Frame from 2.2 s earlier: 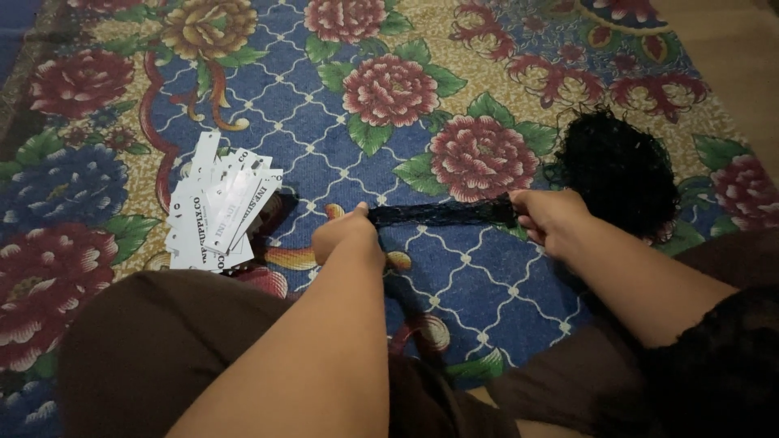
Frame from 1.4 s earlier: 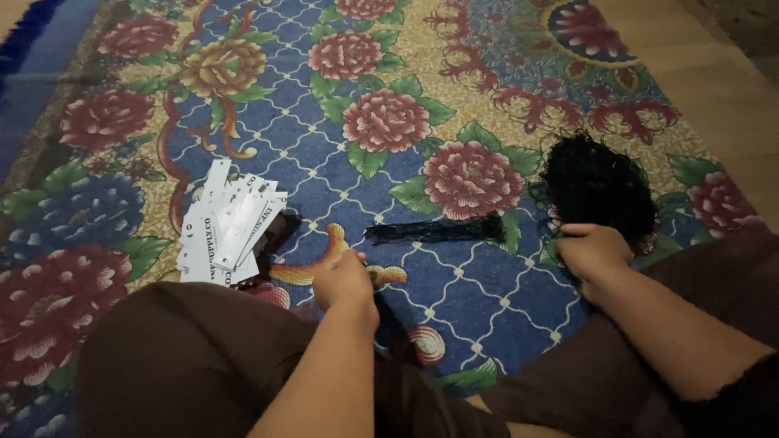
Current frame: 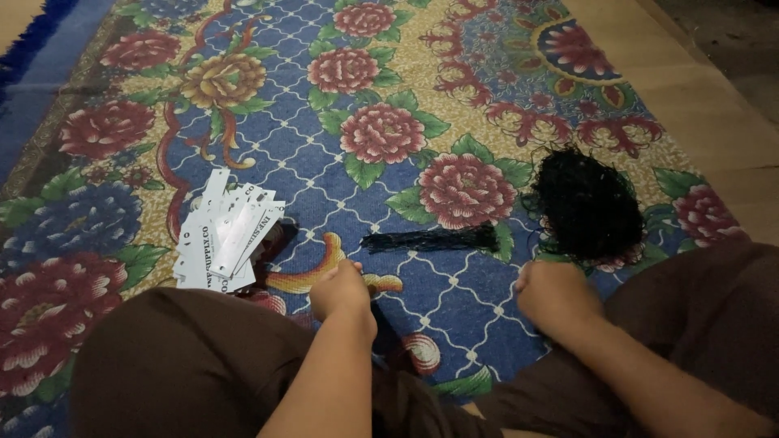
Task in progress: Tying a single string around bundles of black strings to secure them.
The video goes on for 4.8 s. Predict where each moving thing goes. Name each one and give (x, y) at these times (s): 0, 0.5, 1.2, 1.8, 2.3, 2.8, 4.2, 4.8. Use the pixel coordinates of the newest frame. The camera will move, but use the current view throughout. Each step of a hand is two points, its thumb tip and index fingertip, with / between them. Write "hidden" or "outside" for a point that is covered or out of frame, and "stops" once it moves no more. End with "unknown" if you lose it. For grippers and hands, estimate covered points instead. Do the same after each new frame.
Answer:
single black string: hidden hidden hidden (574, 216) (537, 241) (469, 294) (443, 258) (439, 237)
left hand: (350, 267)/(361, 265) (348, 268)/(360, 266) (345, 270)/(361, 271) (347, 271)/(363, 272) (427, 281)/(428, 290) (455, 290)/(481, 318) (359, 258)/(357, 260) (369, 239)/(361, 239)
right hand: (529, 289)/(523, 293) (529, 262)/(504, 232) (580, 206)/(590, 199) (588, 212)/(591, 216) (549, 235)/(558, 233) (487, 306)/(470, 283) (518, 261)/(517, 257) (507, 237)/(511, 237)

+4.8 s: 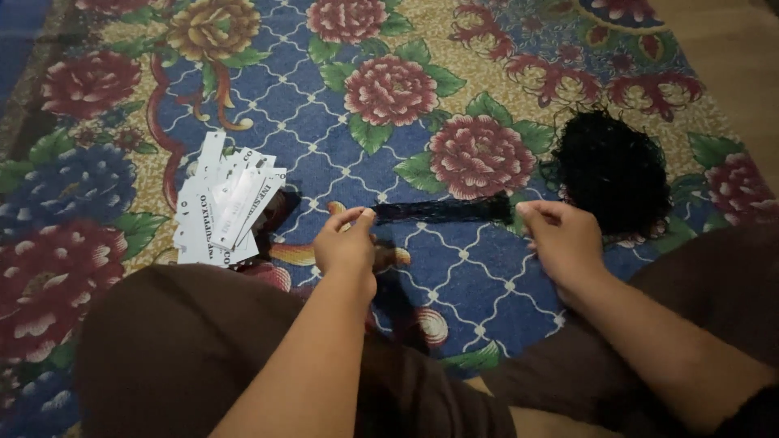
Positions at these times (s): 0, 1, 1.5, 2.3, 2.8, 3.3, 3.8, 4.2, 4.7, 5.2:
left hand: (371, 213)/(363, 213) (377, 208)/(369, 214) (363, 209)/(362, 222) (383, 220)/(374, 223) (413, 233)/(380, 198) (413, 236)/(380, 200) (422, 239)/(389, 194) (416, 242)/(383, 202) (420, 249)/(380, 201) (416, 251)/(384, 210)
right hand: (518, 212)/(523, 211) (506, 203)/(513, 201) (505, 210)/(512, 205) (512, 209)/(506, 196) (515, 222)/(486, 204) (527, 223)/(495, 201) (517, 218)/(487, 185) (519, 227)/(494, 193) (605, 210)/(602, 190) (651, 205)/(660, 196)

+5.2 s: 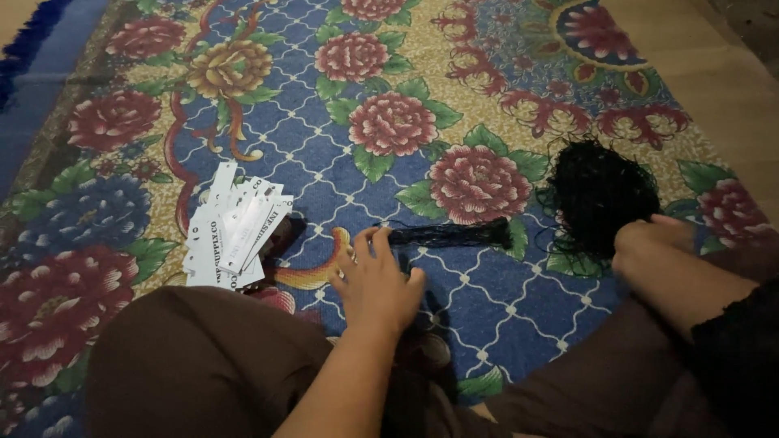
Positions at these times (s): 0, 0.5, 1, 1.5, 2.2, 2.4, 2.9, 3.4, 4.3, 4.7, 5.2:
single black string: hidden hidden (628, 200) (615, 215) (612, 232) (608, 235) (564, 245) (522, 275) (466, 243) (460, 248) (455, 246)
left hand: (414, 274)/(382, 233) (412, 275)/(382, 236) (409, 274)/(382, 239) (410, 274)/(382, 240) (410, 275)/(384, 242) (409, 276)/(384, 242) (462, 283)/(460, 281) (518, 272)/(520, 282) (388, 231)/(381, 231) (393, 252)/(386, 248) (388, 252)/(384, 265)
right hand: (645, 228)/(654, 218) (632, 216)/(640, 217) (639, 200)/(635, 202) (631, 217)/(630, 216) (648, 226)/(654, 236) (643, 236)/(627, 229) (573, 245)/(575, 239) (515, 305)/(517, 295) (540, 257)/(548, 257) (534, 254)/(540, 248) (524, 248)/(528, 239)

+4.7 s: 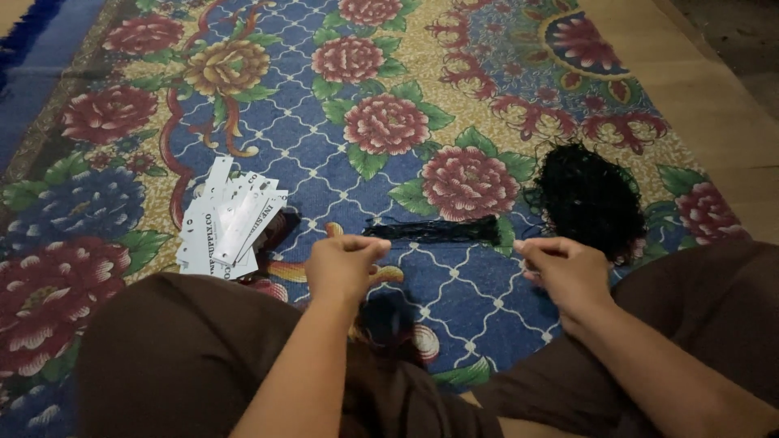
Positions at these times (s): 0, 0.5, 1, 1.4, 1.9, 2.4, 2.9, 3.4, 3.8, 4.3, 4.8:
single black string: (452, 243) (447, 242) (438, 223) (439, 222) (437, 222) (438, 223) hidden hidden hidden hidden hidden
left hand: (386, 246)/(380, 242) (381, 248)/(378, 260) (369, 225)/(363, 227) (375, 231)/(370, 232) (371, 228)/(366, 229) (372, 229)/(363, 228) (370, 235)/(359, 240) (358, 241)/(352, 249) (360, 243)/(355, 247) (360, 244)/(356, 248) (419, 256)/(407, 255)
right hand: (523, 250)/(528, 245) (514, 245)/(518, 236) (505, 225)/(512, 224) (508, 224)/(515, 222) (508, 226)/(511, 223) (507, 233)/(510, 226) (569, 244)/(571, 238) (596, 232)/(612, 232) (604, 227)/(609, 229) (603, 214)/(600, 221) (585, 218)/(589, 223)

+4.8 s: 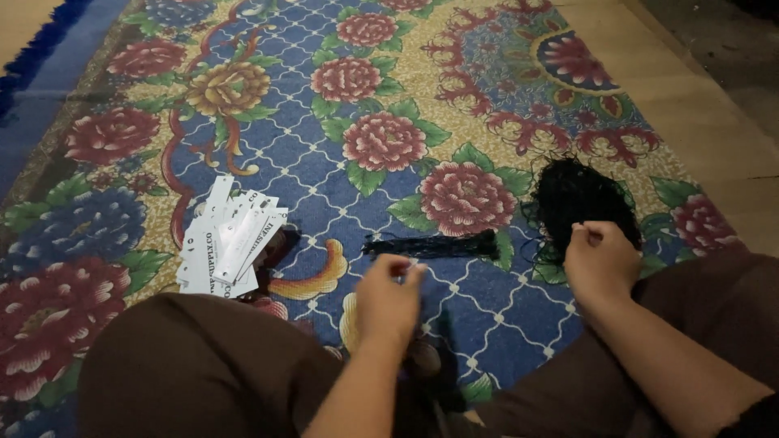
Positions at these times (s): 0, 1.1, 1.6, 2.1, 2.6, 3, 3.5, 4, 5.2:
left hand: (418, 270)/(407, 270) (452, 323)/(453, 321) (451, 321)/(450, 319) (460, 308)/(459, 307) (463, 316)/(464, 313) (445, 315)/(447, 312) (446, 313)/(446, 310) (515, 279)/(520, 285) (527, 255)/(540, 256)
right hand: (580, 230)/(585, 234) (566, 252)/(567, 253) (553, 251)/(557, 240) (566, 240)/(563, 249) (557, 266)/(564, 252) (554, 260)/(558, 251) (559, 245)/(564, 255) (565, 245)/(580, 249) (561, 260)/(563, 252)

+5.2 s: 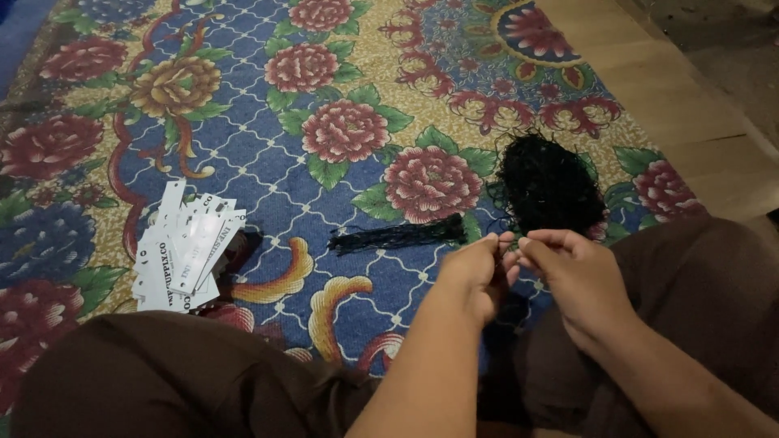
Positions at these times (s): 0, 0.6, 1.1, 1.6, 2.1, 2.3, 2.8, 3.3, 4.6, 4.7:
single black string: (510, 241) (488, 251) (437, 245) (403, 233) (400, 229) (400, 228) (400, 229) hidden hidden hidden
left hand: (492, 238)/(505, 238) (450, 248)/(462, 250) (357, 245)/(369, 246) (330, 240)/(338, 241) (336, 237)/(337, 249) (336, 239)/(337, 247) (331, 238)/(325, 250) (356, 246)/(340, 223) (362, 283)/(348, 249) (370, 280)/(360, 255)
right hand: (520, 243)/(523, 234) (518, 252)/(527, 230) (507, 240)/(513, 222) (468, 229)/(482, 211) (464, 225)/(479, 211) (466, 224)/(479, 209) (467, 226)/(472, 211) (488, 236)/(480, 220) (505, 266)/(505, 271) (499, 262)/(498, 268)

